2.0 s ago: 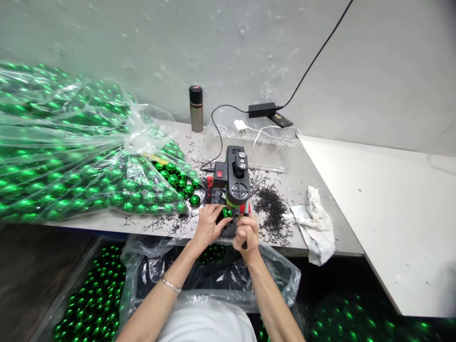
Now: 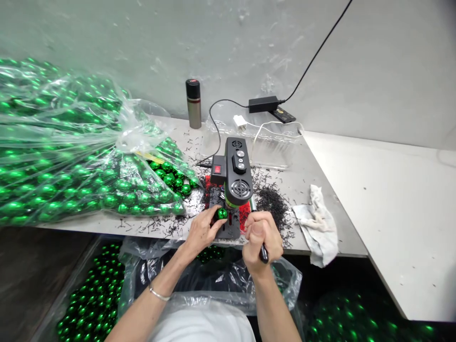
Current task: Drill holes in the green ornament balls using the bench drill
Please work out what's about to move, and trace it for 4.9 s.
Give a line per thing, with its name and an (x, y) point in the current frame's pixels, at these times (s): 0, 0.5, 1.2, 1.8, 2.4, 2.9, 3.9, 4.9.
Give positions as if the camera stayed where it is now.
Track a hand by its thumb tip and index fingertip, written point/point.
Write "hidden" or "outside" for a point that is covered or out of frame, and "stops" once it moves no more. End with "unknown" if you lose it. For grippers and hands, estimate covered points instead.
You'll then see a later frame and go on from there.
black drill lever handle: (263, 253) (262, 254) (248, 252) (271, 244) (260, 251) (272, 244) (267, 249) (250, 252)
green ornament ball: hidden hidden hidden hidden hidden (209, 205) (225, 213) (225, 215)
left hand: (224, 219)/(223, 208) (227, 217)/(225, 209) (228, 218)/(226, 208) (223, 229)/(223, 215) (186, 189)/(192, 191) (216, 206)/(215, 196) (229, 217)/(227, 207) (228, 218)/(227, 208)
right hand: (254, 224)/(246, 240) (253, 227)/(245, 240) (247, 237)/(238, 240) (257, 217)/(250, 235) (254, 223)/(245, 240) (261, 213)/(251, 232) (257, 219)/(248, 237) (249, 232)/(241, 241)

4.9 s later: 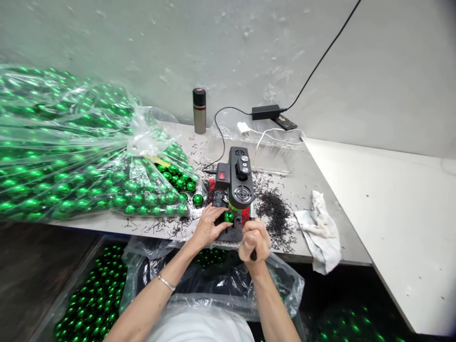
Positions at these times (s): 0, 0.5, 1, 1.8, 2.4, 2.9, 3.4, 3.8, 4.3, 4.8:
black drill lever handle: (253, 253) (262, 251) (262, 252) (262, 252) (258, 254) (252, 253) (246, 249) (273, 245) (263, 250) (270, 247)
green ornament ball: (229, 217) (210, 257) hidden hidden hidden hidden hidden hidden hidden hidden
green ornament ball: (198, 200) (197, 199) (209, 201) (227, 217) (229, 216) (228, 216) (229, 216) (215, 233) hidden hidden
green ornament ball: hidden hidden (191, 188) (191, 188) (191, 188) (191, 188) (191, 188) (191, 188) (196, 189) (217, 211)
left hand: (231, 221)/(230, 211) (201, 204)/(201, 197) (214, 204)/(211, 192) (228, 220)/(227, 210) (231, 221)/(230, 211) (231, 222)/(230, 211) (231, 221)/(230, 211) (224, 240)/(220, 219) (198, 192)/(200, 187) (221, 214)/(220, 204)
right hand: (252, 233)/(244, 242) (255, 225)/(247, 241) (255, 226)/(248, 242) (255, 226)/(248, 241) (253, 231)/(245, 241) (251, 238)/(241, 242) (243, 234)/(237, 239) (261, 217)/(255, 236) (256, 225)/(249, 241) (260, 219)/(252, 237)

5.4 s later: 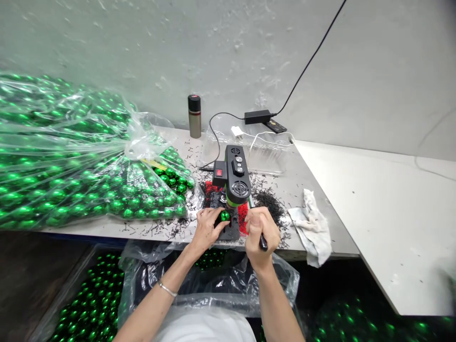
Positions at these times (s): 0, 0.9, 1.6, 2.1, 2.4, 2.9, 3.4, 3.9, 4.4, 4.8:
black drill lever handle: (262, 242) (244, 245) (256, 245) (256, 245) (261, 241) (260, 245) (249, 248) (243, 246) (264, 240) (259, 243)
green ornament ball: (224, 217) (226, 215) (211, 277) hidden hidden hidden hidden hidden hidden hidden
green ornament ball: hidden hidden hidden (190, 185) (210, 208) (224, 215) (226, 217) (226, 216) (218, 241) hidden
left hand: (226, 219)/(225, 210) (227, 221)/(226, 210) (192, 200)/(195, 193) (194, 190)/(194, 181) (214, 210)/(213, 203) (227, 220)/(227, 211) (227, 220)/(226, 212) (227, 220)/(226, 211) (218, 237)/(213, 216) (194, 186)/(196, 183)
right hand: (253, 217)/(248, 234) (243, 232)/(237, 238) (251, 222)/(244, 237) (249, 223)/(243, 238) (253, 218)/(247, 235) (252, 220)/(245, 235) (247, 233)/(239, 239) (241, 232)/(235, 237) (255, 213)/(248, 230) (252, 219)/(246, 235)

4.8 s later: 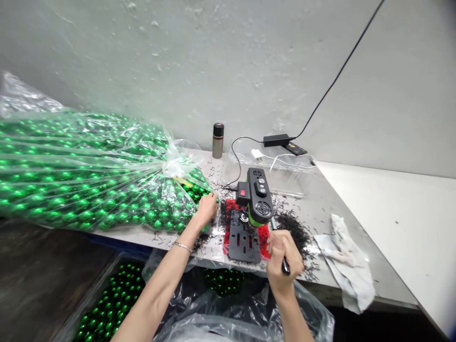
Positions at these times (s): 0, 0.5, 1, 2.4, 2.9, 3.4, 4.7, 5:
black drill lever handle: (285, 266) (286, 264) (287, 266) (296, 257) (284, 266) (291, 260) (263, 267) (292, 265)
green ornament ball: hidden (229, 225) (245, 235) (244, 243) hidden hidden hidden hidden
green ornament ball: hidden (211, 216) (211, 216) (211, 216) (212, 212) (232, 228) (247, 234) (246, 235)
left hand: (215, 203)/(217, 200) (232, 226)/(231, 221) (247, 240)/(246, 229) (246, 251)/(246, 237) (213, 217)/(215, 210) (233, 227)/(231, 225) (247, 241)/(247, 231) (248, 240)/(247, 230)
right hand: (276, 239)/(270, 256) (277, 239)/(271, 254) (277, 240)/(269, 251) (281, 232)/(275, 249) (276, 241)/(269, 257) (281, 234)/(273, 251) (260, 252)/(256, 259) (279, 238)/(273, 253)

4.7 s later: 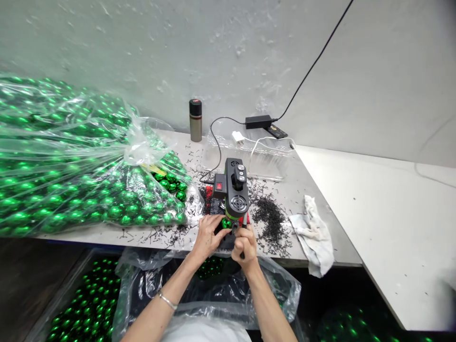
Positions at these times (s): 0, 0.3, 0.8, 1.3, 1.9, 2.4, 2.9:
black drill lever handle: (242, 254) (269, 253) (261, 255) (261, 255) (271, 247) (267, 253) (251, 259)
green ornament ball: (226, 223) (224, 225) (202, 304) hidden hidden hidden hidden
green ornament ball: hidden hidden hidden (189, 192) (220, 220) (225, 222) (227, 223)
left hand: (228, 227)/(227, 217) (228, 226)/(227, 216) (185, 199)/(186, 194) (194, 193)/(193, 187) (222, 224)/(220, 215) (226, 226)/(225, 217) (228, 227)/(225, 217)
right hand: (239, 239)/(235, 246) (257, 227)/(251, 243) (254, 230)/(248, 247) (253, 230)/(247, 247) (261, 219)/(253, 239) (258, 226)/(251, 243) (248, 241)/(241, 248)

